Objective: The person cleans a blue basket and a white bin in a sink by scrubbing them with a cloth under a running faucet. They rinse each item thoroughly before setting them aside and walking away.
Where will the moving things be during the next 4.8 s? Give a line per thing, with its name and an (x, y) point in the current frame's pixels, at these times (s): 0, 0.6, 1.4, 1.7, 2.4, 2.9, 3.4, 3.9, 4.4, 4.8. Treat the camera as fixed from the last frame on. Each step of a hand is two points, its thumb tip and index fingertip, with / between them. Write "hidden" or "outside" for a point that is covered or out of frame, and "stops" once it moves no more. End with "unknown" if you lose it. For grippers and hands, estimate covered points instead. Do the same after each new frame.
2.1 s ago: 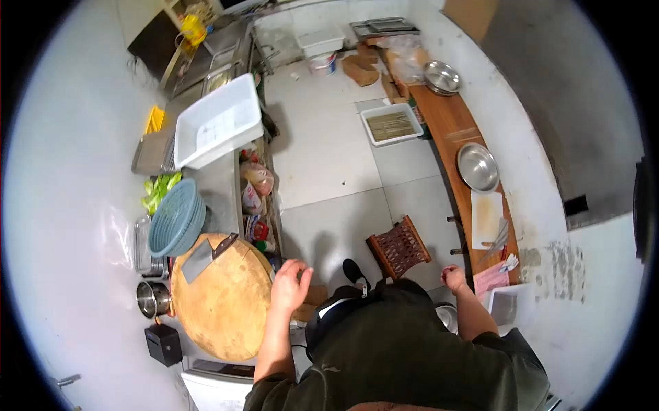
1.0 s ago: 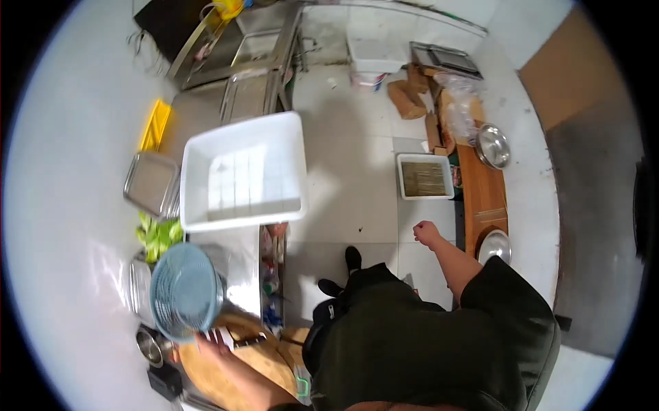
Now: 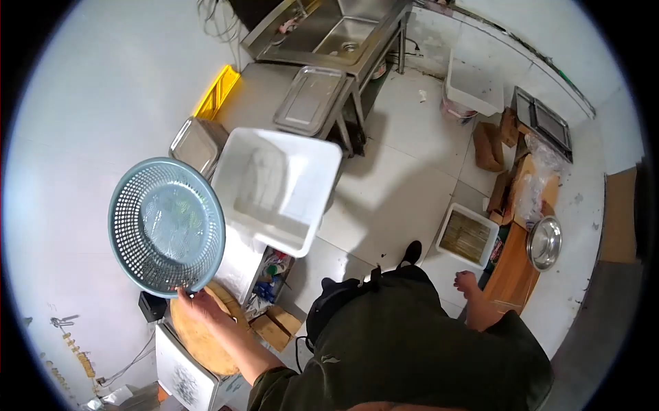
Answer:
blue plastic basket: (167, 227) (263, 95) (286, 63) (294, 62) (295, 82) (307, 71) (314, 81) (325, 97) stops
left hand: (178, 289)/(179, 279) (262, 138)/(267, 128) (286, 63)/(289, 69) (300, 59)/(302, 64) (315, 81)/(312, 86) (336, 68)/(337, 73) (343, 73)/(341, 78) (359, 92)/(357, 97) (359, 95)/(359, 103) unknown
right hand: (456, 274)/(455, 277) (483, 185)/(482, 190) (488, 146)/(490, 154) (472, 63)/(474, 68) (391, 8)/(392, 11) (369, 12)/(370, 14) (369, 13)/(370, 15) (368, 17)/(370, 19) (348, 55)/(346, 58) (335, 71)/(334, 75)

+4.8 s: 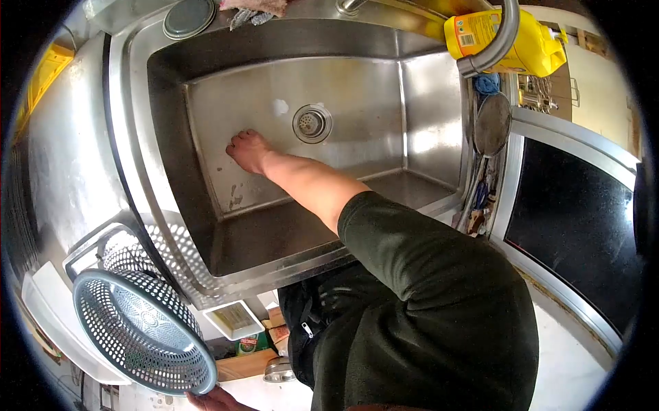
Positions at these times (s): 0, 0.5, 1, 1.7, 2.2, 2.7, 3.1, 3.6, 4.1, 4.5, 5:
blue plastic basket: (139, 324) (140, 327) (141, 329) (204, 263) (257, 269) (238, 331) (214, 364) (201, 374) (180, 354) (182, 354) (171, 355)
small pale scrap: (244, 148) (257, 145) hidden hidden hidden hidden hidden hidden hidden hidden hidden
right hand: (241, 155)/(235, 152) (262, 142)/(259, 143) (333, 145)/(331, 140) (358, 159)/(349, 167) (394, 180)/(372, 187) (374, 178)/(358, 170) (336, 184)/(328, 177) (320, 220)/(317, 212) (304, 209)/(306, 208) (327, 190)/(333, 194) (319, 202)/(317, 201)

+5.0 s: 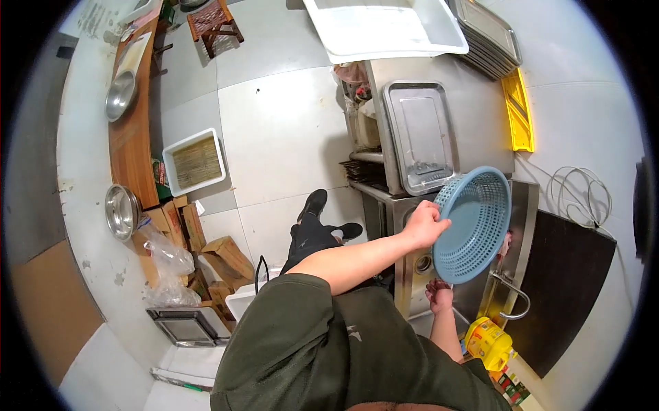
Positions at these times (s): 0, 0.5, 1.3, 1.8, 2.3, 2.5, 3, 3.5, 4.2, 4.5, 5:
blue plastic basket: (472, 225) (479, 239) (467, 267) (464, 258) (461, 271) (459, 271) (459, 273) (456, 275) (462, 277) (463, 290) (459, 304)
blue cloth: (460, 350) (460, 350) (460, 350) (460, 350) (460, 350) (460, 350) (460, 350) (463, 347) (472, 377) (466, 376) (459, 376)
left hand: (448, 224)/(433, 229) (450, 228)/(442, 229) (448, 242)/(441, 243) (446, 226)/(440, 220) (448, 237)/(442, 233) (446, 238)/(439, 233) (446, 248)/(439, 238) (443, 264)/(437, 254) (445, 266)/(439, 258) (448, 273)/(445, 267) (447, 282)/(444, 281)
right hand: (438, 281)/(436, 279) (432, 290)/(430, 288) (430, 314)/(425, 312) (436, 304)/(430, 303) (420, 318)/(415, 317) (418, 320)/(413, 318) (432, 342)/(427, 342) (462, 348)/(464, 352) (473, 388)/(475, 382) (473, 385)/(474, 379) (468, 384)/(469, 376)

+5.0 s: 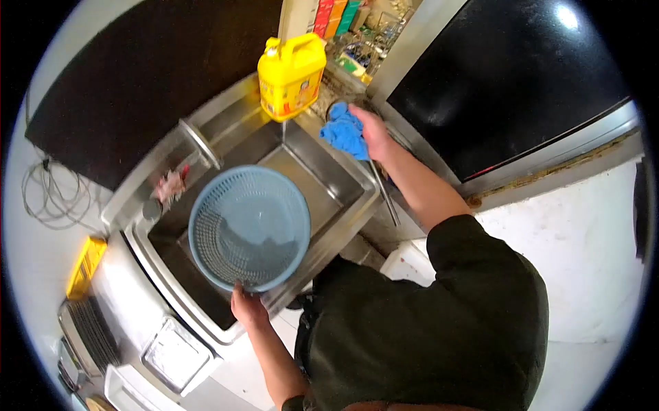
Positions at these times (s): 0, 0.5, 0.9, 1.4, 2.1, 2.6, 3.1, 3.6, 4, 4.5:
blue plastic basket: (249, 228) (264, 206) stops
blue cloth: (345, 130) (291, 118) (294, 141) (271, 139) (257, 97) (266, 158) (235, 192) (226, 182) (222, 178) (236, 195)
left hand: (237, 284)/(240, 278) (247, 235)/(250, 236) (257, 208)/(253, 214) (245, 133)/(266, 118) (232, 94)/(254, 80) (250, 148)/(264, 144) (218, 191)/(227, 179) (203, 183)/(216, 169) (202, 177)/(215, 163) (221, 196)/(227, 186)
right hand: (351, 106)/(338, 115) (302, 96)/(289, 101) (300, 123)/(290, 128) (279, 16)/(279, 18) (252, 48)/(256, 47) (273, 140)/(261, 148) (210, 139)/(211, 143) (194, 137)/(200, 134) (200, 133)/(206, 136) (228, 179)/(224, 186)

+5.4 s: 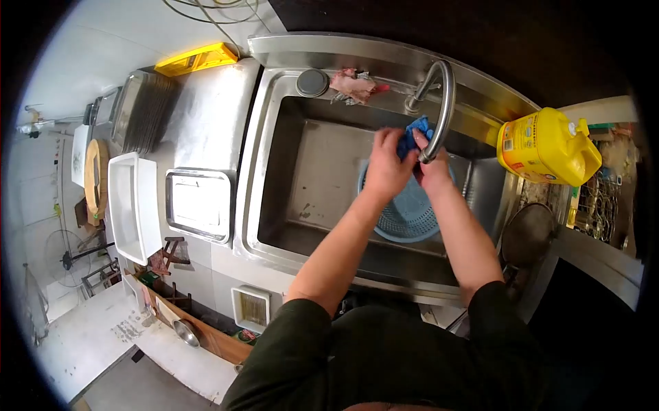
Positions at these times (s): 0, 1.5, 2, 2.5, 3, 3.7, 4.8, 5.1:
blue plastic basket: (404, 199) (404, 199) (404, 199) (404, 199) (406, 188) (397, 180) (385, 175) (391, 174)
blue cloth: (415, 138) (419, 172) (411, 162) (413, 176) (437, 168) (395, 194) (410, 163) (393, 192)
left hand: (410, 152)/(400, 129) (412, 167)/(406, 166) (395, 170)/(395, 162) (415, 183)/(414, 175) (364, 185)/(358, 189) (350, 171)/(348, 180) (347, 164)/(340, 172) (354, 162)/(346, 170)
right hand: (416, 131)/(415, 133) (424, 163)/(426, 152) (429, 136)/(425, 135) (418, 155)/(414, 157) (435, 168)/(442, 161) (400, 201)/(395, 194) (405, 177)/(402, 174) (394, 203)/(389, 196)

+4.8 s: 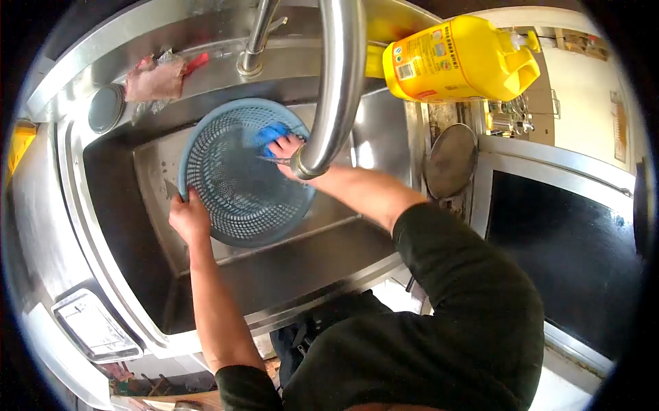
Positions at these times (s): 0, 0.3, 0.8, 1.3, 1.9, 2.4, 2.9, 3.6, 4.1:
blue plastic basket: (248, 173) (255, 168) (250, 170) (248, 164) (243, 165) (248, 161) (227, 191) (225, 189) (218, 177)
blue cloth: (273, 138) (268, 182) (241, 131) (251, 121) (262, 127) (210, 196) (252, 145) (248, 174) (181, 235)
left hand: (196, 186)/(193, 199) (202, 181)/(198, 194) (199, 188)/(197, 202) (205, 192)/(203, 211) (204, 198)/(199, 193) (196, 196)/(188, 188) (173, 253)/(171, 243) (161, 264)/(154, 247) (157, 268)/(151, 249)
right hand: (274, 157)/(269, 155) (275, 195)/(265, 189) (259, 147)/(255, 144) (266, 134)/(256, 126) (275, 140)/(265, 130) (210, 215)/(200, 194) (264, 162)/(252, 144) (260, 177)/(236, 158) (209, 242)/(188, 223)

